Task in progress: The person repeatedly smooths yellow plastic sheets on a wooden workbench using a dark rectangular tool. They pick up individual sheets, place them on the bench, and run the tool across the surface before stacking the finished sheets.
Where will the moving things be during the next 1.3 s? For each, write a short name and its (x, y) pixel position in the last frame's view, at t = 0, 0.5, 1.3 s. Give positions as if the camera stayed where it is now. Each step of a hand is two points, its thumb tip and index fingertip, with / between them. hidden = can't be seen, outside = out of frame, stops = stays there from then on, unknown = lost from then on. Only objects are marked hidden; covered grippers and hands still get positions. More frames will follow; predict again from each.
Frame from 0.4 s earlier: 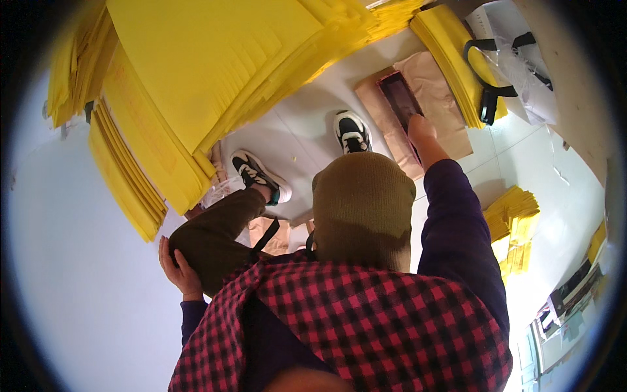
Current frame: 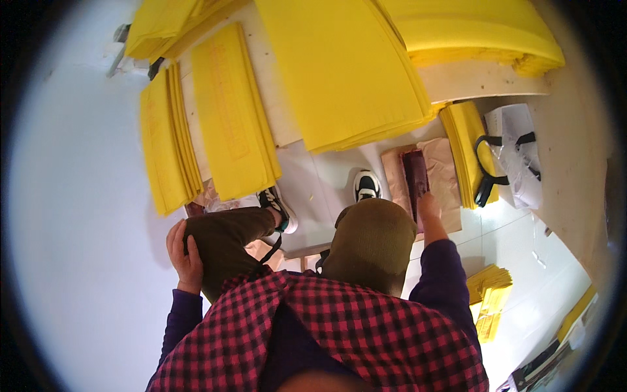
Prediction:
dark rectangular tool: (416, 186) (438, 208) (444, 220)
yellow plastic sheet: (338, 69) (331, 43) (333, 27)
left hand: (189, 235)/(185, 220) (305, 110)/(301, 101) (323, 76)/(311, 70)
right hand: (420, 198)/(425, 198) (434, 215)/(444, 219) (443, 225)/(450, 230)

